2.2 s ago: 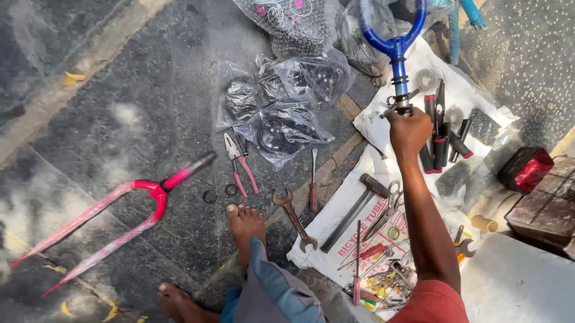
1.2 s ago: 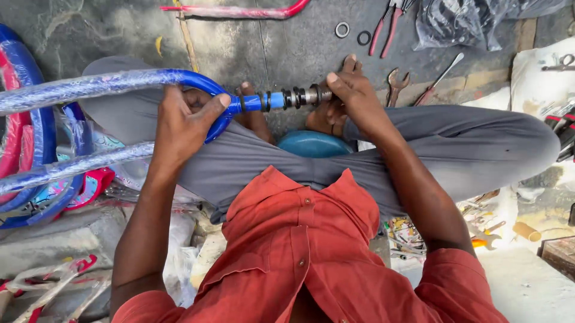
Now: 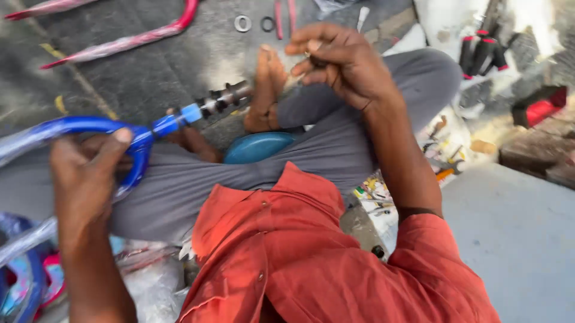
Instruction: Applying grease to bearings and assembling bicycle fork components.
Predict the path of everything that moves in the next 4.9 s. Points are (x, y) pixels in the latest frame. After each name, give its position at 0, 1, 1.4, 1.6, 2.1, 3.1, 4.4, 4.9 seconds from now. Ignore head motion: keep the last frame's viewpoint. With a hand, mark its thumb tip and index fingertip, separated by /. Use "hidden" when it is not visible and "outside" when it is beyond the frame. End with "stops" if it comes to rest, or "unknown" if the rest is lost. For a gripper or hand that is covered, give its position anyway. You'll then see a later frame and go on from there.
blue bicycle fork: (142, 137) (149, 138) (149, 133) (151, 132) (157, 135) stops
black lock nut: (310, 56) (455, 25) stops
black threaded headset ring: (231, 93) (242, 96) (241, 91) (242, 91) (252, 94) (257, 87) stops
bunch of black bearing cups and rings: (211, 104) (219, 106) (219, 102) (219, 102) (226, 106) (229, 99) stops
left hand: (125, 132)/(119, 136) (130, 135)/(138, 133) (133, 128)/(141, 131) (132, 127)/(142, 129) (140, 129)/(147, 132) (140, 127)/(148, 130) stops
right hand: (326, 39)/(310, 31) (547, 12)/(537, 5) (255, 77)/(242, 74) (254, 78)/(240, 64) (254, 85)/(246, 77) (265, 83)/(251, 67) (269, 83)/(258, 57) (270, 89)/(253, 63)

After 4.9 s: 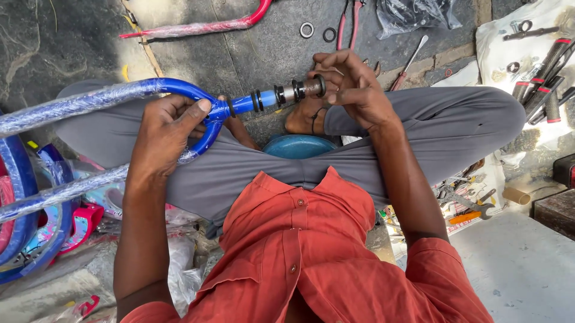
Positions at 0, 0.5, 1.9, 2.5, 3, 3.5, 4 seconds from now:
black threaded headset ring: (320, 86) (316, 85) (309, 89) (306, 88) (314, 98) (313, 77) (312, 50)
left hand: (207, 102)/(212, 108) (214, 107)/(214, 108) (218, 109)/(211, 111) (217, 110)/(208, 110) (217, 111)/(209, 111) (214, 113)/(207, 111) (210, 113)/(204, 110)
right hand: (330, 91)/(319, 64) (323, 88)/(312, 71) (314, 86)/(299, 74) (318, 86)/(305, 75) (316, 77)/(302, 79) (323, 53)/(328, 50) (297, 94)/(292, 76)

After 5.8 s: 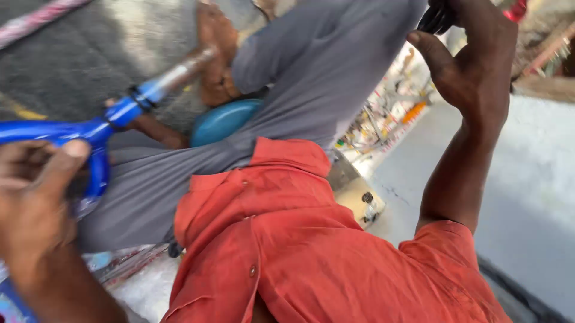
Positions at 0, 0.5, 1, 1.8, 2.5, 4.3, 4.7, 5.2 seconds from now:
blue bicycle fork: (94, 132) hidden hidden (81, 138) outside hidden hidden hidden
bunch of black bearing cups and rings: (436, 18) (374, 182) (366, 192) hidden hidden hidden hidden hidden
right hand: (394, 51)/(410, 19) (367, 192)/(375, 183) (374, 170)/(395, 153) (120, 146)/(76, 101) outside/(177, 2) (177, 44)/(166, 19) (146, 24)/(139, 3) (126, 16)/(120, 2)

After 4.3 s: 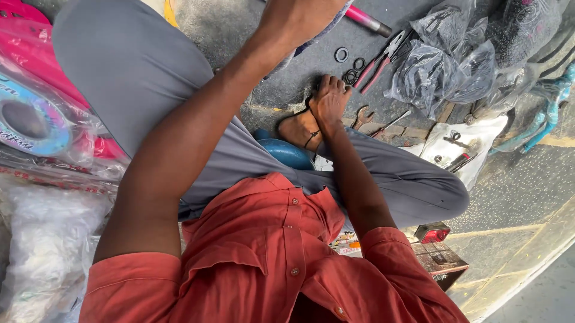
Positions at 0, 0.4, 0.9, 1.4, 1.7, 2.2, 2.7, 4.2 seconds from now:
blue bicycle fork: hidden hidden hidden hidden hidden outside (383, 4) (395, 46)
black crown race ring: hidden hidden hidden hidden hidden hidden outside (408, 36)
right hand: (313, 91)/(326, 76) (323, 72)/(330, 59) (319, 57)/(323, 48) (311, 64)/(320, 64) (313, 42)/(318, 30) (312, 51)/(310, 33) outside (417, 67)/(418, 69)

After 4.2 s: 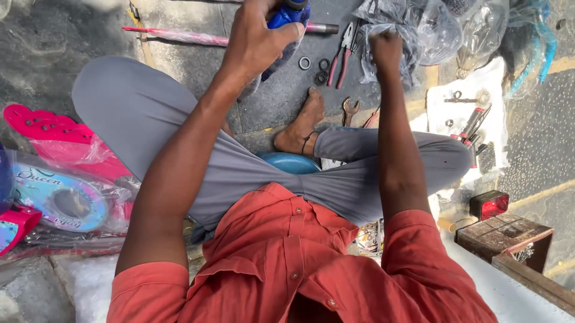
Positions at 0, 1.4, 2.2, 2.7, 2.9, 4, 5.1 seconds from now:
blue bicycle fork: (289, 16) outside outside (288, 14) (289, 3) outside outside
rusty double open-ended wrench: (349, 113) outside outside outside outside outside outside
black crown race ring: (295, 4) outside outside outside outside outside hidden
left hand: (298, 31)/(294, 12) outside outside outside outside outside outside
right hand: (366, 44)/(370, 46) outside outside outside outside outside outside

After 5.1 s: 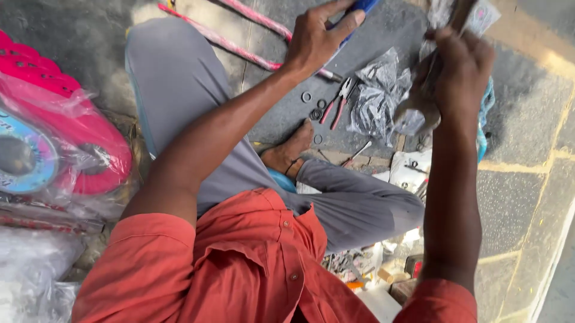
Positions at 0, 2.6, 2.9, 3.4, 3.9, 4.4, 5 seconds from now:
blue bicycle fork: (350, 20) hidden hidden outside outside outside hidden
rusty double open-ended wrench: (445, 49) hidden hidden (319, 175) stops
thin black ring: (318, 139) (327, 142) (327, 136) (327, 127) (319, 132) (306, 136) (306, 136)
right hand: (428, 43)/(424, 49) (333, 134)/(333, 134) (338, 125)/(341, 128) (333, 136)/(337, 136) (329, 132)/(332, 133) (324, 144)/(325, 144) (322, 223)/(321, 222)

